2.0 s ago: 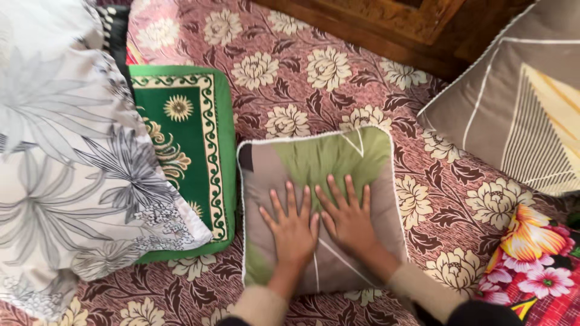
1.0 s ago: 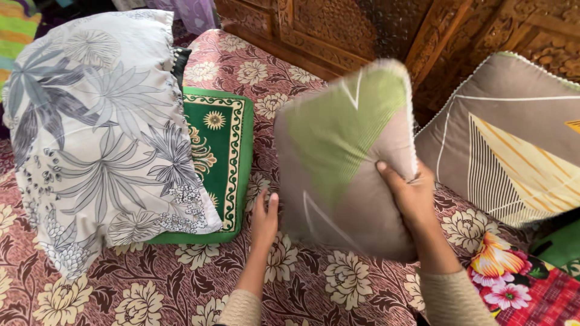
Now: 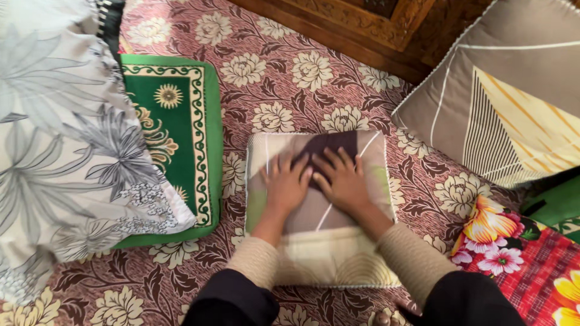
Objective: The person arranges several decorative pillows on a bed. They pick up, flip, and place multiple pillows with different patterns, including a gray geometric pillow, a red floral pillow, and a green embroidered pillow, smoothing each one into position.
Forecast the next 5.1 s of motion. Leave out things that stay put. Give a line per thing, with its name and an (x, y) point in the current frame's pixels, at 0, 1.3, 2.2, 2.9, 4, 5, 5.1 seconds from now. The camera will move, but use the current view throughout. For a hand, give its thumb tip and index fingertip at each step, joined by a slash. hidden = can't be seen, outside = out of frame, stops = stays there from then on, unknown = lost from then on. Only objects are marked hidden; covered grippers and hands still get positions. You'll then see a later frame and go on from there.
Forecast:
small gray and green geometric pillow: (322, 208) (318, 196) (368, 108) (324, 201) stops
left hand: (309, 169)/(305, 151) (311, 188)/(307, 164) (256, 174)/(249, 177) (302, 169)/(284, 144) (308, 160)/(296, 139) (315, 183)/(305, 159) (316, 184)/(305, 159)
right hand: (316, 175)/(316, 153) (315, 190)/(315, 165) (412, 145)/(415, 127) (331, 190)/(332, 159) (331, 166)/(328, 146) (322, 188)/(321, 163) (322, 187)/(322, 162)

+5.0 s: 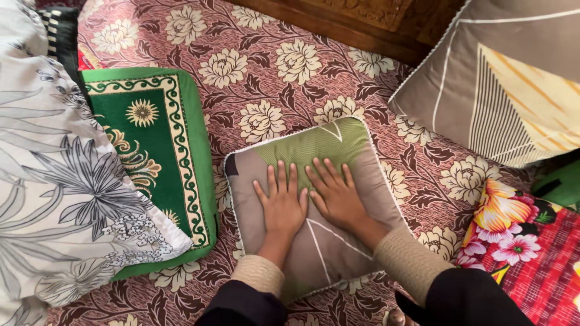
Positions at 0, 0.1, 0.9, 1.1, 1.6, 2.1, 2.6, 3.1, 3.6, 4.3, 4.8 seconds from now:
small gray and green geometric pillow: (315, 206) (315, 206) (315, 210) (322, 216) (316, 207) (324, 184) (319, 182) (318, 204) (320, 209) (320, 187) (320, 159)
left hand: (305, 192)/(291, 167) (306, 194)/(292, 168) (304, 193)/(283, 168) (313, 211)/(291, 184) (309, 203)/(287, 177) (253, 187)/(238, 182) (203, 186)/(214, 174) (302, 182)/(292, 160) (305, 193)/(293, 168) (274, 202)/(245, 200) (271, 139)/(286, 145)
right hand: (313, 197)/(309, 170) (313, 196)/(310, 170) (316, 192)/(313, 164) (322, 208)/(320, 178) (321, 204)/(321, 173) (374, 151)/(380, 153) (314, 239)/(294, 236) (307, 179)/(303, 151) (308, 190)/(302, 163) (386, 169)/(390, 157) (434, 190)/(411, 136)

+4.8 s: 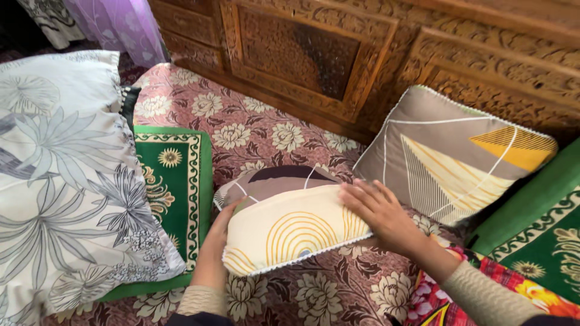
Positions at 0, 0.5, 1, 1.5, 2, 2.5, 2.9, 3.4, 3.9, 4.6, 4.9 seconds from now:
small gray and green geometric pillow: (295, 217) (336, 69) (340, 71) (347, 64) (343, 73) (333, 72) (23, 249) stops
white pillow with gray leaf print: (59, 181) (59, 181) (59, 181) (59, 181) (59, 181) (59, 181) (59, 181) (125, 182) (94, 185) outside (19, 275)
left hand: (243, 191)/(257, 198) (234, 184)/(250, 184) (240, 192)/(254, 193) (248, 197)/(261, 196) (246, 197)/(259, 195) (246, 195)/(258, 193) (161, 185)/(162, 181) (31, 235)/(16, 239) outside outside (23, 296)/outside
right hand: (362, 243)/(340, 197) (356, 77)/(357, 68) (359, 73)/(360, 65) (354, 66)/(366, 39) (352, 66)/(362, 58) (349, 61)/(364, 31) (217, 170)/(218, 149) (140, 186)/(168, 172) (32, 210)/(65, 170) outside/(50, 323) (87, 234)/(100, 201)

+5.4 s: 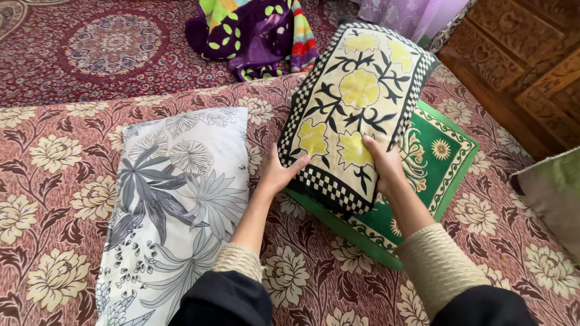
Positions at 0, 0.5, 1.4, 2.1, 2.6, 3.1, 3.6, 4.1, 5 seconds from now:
yellow floral pillow with checkered border: (358, 110) (226, 142) (156, 193) stops
green embroidered square cushion: (412, 177) (412, 177) (412, 177) (400, 166) (398, 211) (390, 216) (397, 213) (390, 215) (398, 224)
left hand: (306, 161)/(273, 143) (135, 155)/(167, 150) (251, 167)/(230, 151) (325, 188)/(310, 166) (322, 239)/(304, 214) (324, 202)/(303, 180) (311, 203)/(298, 188) (316, 206)/(300, 190) (314, 202)/(296, 185)
right hand: (365, 138)/(373, 135) (242, 155)/(238, 128) (401, 202)/(434, 196) (481, 210)/(473, 216) (482, 196)/(499, 184) (411, 134)/(429, 111) (321, 209)/(329, 178) (412, 178)/(431, 161) (338, 187)/(354, 159)

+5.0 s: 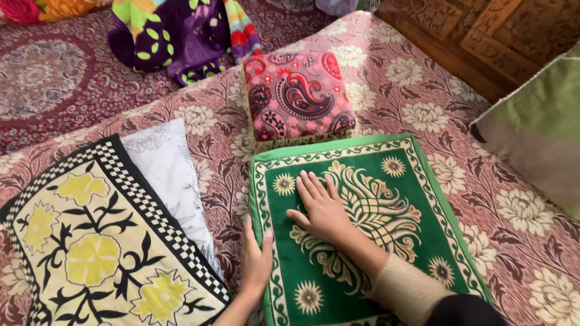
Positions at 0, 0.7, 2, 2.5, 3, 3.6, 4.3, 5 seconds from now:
green embroidered square cushion: (361, 231) (354, 213) (372, 197) (389, 270) (374, 295) (349, 261) (350, 262) (345, 261)
left hand: (268, 230)/(246, 214) (267, 142)/(262, 147) (162, 113)/(181, 151) (268, 300)/(236, 319) (255, 288)/(258, 275) (255, 252)/(237, 238) (246, 249)/(245, 244) (247, 252)/(244, 245)
right hand: (288, 211)/(298, 176) (399, 136)/(401, 132) outside/(576, 79) (555, 191)/(547, 221) (471, 236)/(473, 230) (413, 159)/(429, 125) (269, 245)/(273, 202) (323, 170)/(336, 132)

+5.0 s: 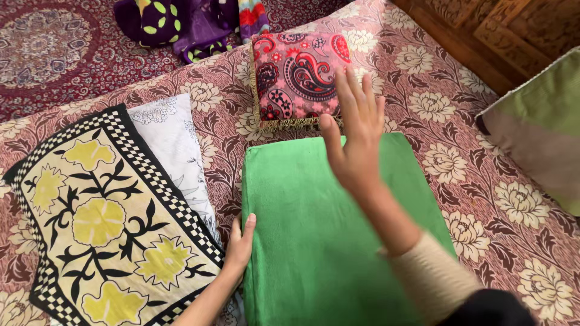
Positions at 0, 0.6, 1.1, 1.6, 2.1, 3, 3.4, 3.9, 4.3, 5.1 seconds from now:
green embroidered square cushion: (344, 231) (335, 227) (338, 229) (350, 229) (345, 233) (345, 229) (346, 229) (388, 177) (338, 204) (332, 211)
left hand: (251, 216)/(248, 213) (248, 217)/(246, 216) (248, 217)/(245, 213) (251, 218)/(245, 213) (249, 223)/(245, 218) (251, 220)/(240, 219) (256, 200)/(262, 205) (190, 153)/(231, 140) (246, 195)/(248, 188) (269, 220)/(250, 191)
right hand: (330, 131)/(345, 96) (406, 147)/(424, 111) (386, 132)/(400, 96) (307, 166)/(325, 125) (370, 142)/(392, 106) (318, 194)/(325, 167) (440, 178)/(417, 183) (496, 163)/(462, 155) (441, 188)/(421, 192) (370, 222)/(360, 194)

